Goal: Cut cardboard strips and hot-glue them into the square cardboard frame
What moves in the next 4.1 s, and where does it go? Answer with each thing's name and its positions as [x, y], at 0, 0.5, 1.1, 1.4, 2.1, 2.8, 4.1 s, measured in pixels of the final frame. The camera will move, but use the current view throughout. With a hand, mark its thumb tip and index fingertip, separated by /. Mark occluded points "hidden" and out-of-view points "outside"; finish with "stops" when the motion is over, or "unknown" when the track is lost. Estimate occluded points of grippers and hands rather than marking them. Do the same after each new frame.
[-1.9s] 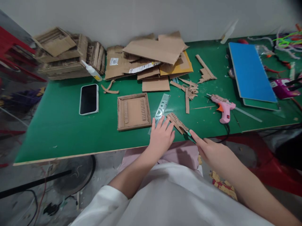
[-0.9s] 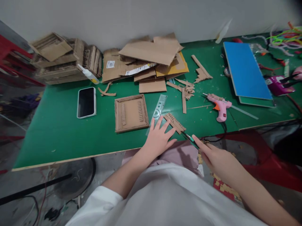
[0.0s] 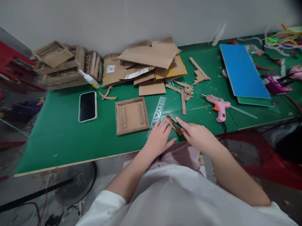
black and teal utility knife: [179, 126] [177, 126] [177, 125] [177, 125] [185, 133] [195, 142] [178, 125]
right hand: [183, 129]/[177, 118] [180, 130]/[175, 118] [179, 131]/[175, 118] [183, 132]/[176, 119] [194, 141]/[184, 128] [208, 155]/[194, 139] [181, 129]/[176, 118]

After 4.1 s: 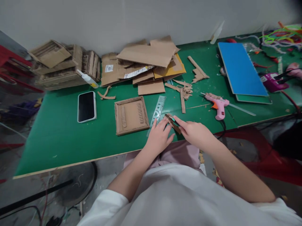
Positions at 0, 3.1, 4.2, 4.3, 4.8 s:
notched cardboard piece: [173, 124] [169, 128] stops
black and teal utility knife: [177, 124] [175, 127] [175, 127] [175, 127] [181, 134]
left hand: [173, 134]/[173, 125] [172, 208]/[174, 195] [166, 132]/[168, 123] stops
right hand: [181, 128]/[175, 116] [175, 129]/[171, 118] [178, 130]/[171, 119] [179, 132]/[172, 120] [188, 140]/[180, 128]

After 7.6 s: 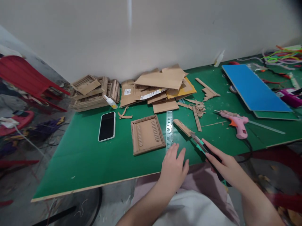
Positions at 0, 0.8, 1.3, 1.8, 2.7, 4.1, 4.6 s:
notched cardboard piece: [183, 128] [184, 133] [192, 134] [177, 134] [187, 146] [176, 148] [180, 154]
black and teal utility knife: [207, 151] [202, 156] [202, 159] [214, 152] [204, 148] [201, 139] [201, 139]
left hand: [186, 161]/[186, 149] [182, 139]/[169, 129] [185, 142]/[180, 134] [180, 142]/[176, 145] [183, 150]/[181, 149] [178, 151]/[173, 145] [176, 158]/[164, 147]
right hand: [208, 153]/[204, 140] [206, 162]/[197, 146] [206, 165]/[196, 150] [207, 156]/[208, 144] [193, 156]/[199, 147] [183, 156]/[180, 142] [187, 163]/[183, 148]

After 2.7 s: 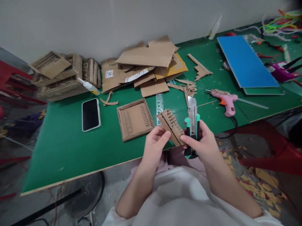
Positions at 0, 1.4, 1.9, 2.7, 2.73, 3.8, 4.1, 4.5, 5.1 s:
notched cardboard piece: [172, 127] [161, 130] [164, 136] [169, 148] stops
black and teal utility knife: [192, 128] [187, 117] stops
left hand: [171, 132]/[169, 131] [165, 134]/[161, 128] [163, 140]/[150, 131] [170, 156]/[163, 143] [170, 155]/[163, 143] [169, 155]/[164, 143] [170, 154]/[165, 145] [172, 155]/[167, 144] [173, 154]/[169, 143]
right hand: [180, 136]/[187, 127] [170, 138]/[167, 124] [174, 144]/[169, 130] [180, 151]/[172, 140] [179, 151]/[172, 140] [180, 152]/[178, 137] [181, 149]/[179, 139] [180, 150]/[177, 140] [179, 149]/[175, 138]

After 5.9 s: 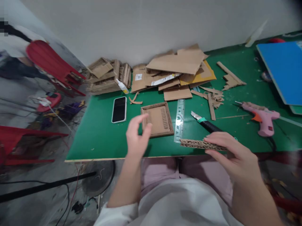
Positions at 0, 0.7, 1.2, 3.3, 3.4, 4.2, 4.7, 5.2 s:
notched cardboard piece: [203, 145] [202, 142] [206, 141] [199, 129] [205, 126] [198, 134] [194, 132] [195, 133]
left hand: [149, 123]/[147, 114] [125, 110]/[121, 108] [126, 101]/[117, 96] [176, 144]/[184, 144] [182, 142]/[189, 141] [187, 136]/[178, 124] [190, 133]/[180, 121] [193, 141]/[195, 138]
right hand: [206, 151]/[205, 141] [204, 148]/[204, 140] [209, 148]/[208, 139] [201, 133]/[202, 126] [207, 131]/[208, 124] [202, 140]/[202, 133] [207, 138]/[206, 130] [212, 135]/[210, 128]

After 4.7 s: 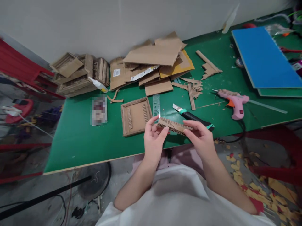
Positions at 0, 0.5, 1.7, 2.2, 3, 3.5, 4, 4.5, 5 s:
notched cardboard piece: [172, 126] [171, 128] [172, 132] [164, 137] hidden hidden [177, 129] [173, 128] [177, 126]
left hand: [167, 127]/[158, 117] [170, 135]/[171, 132] [174, 137]/[170, 130] [171, 141]/[164, 135] unknown
right hand: [185, 130]/[184, 122] [189, 126]/[188, 120] [178, 140]/[174, 136] [169, 148]/[169, 141] unknown

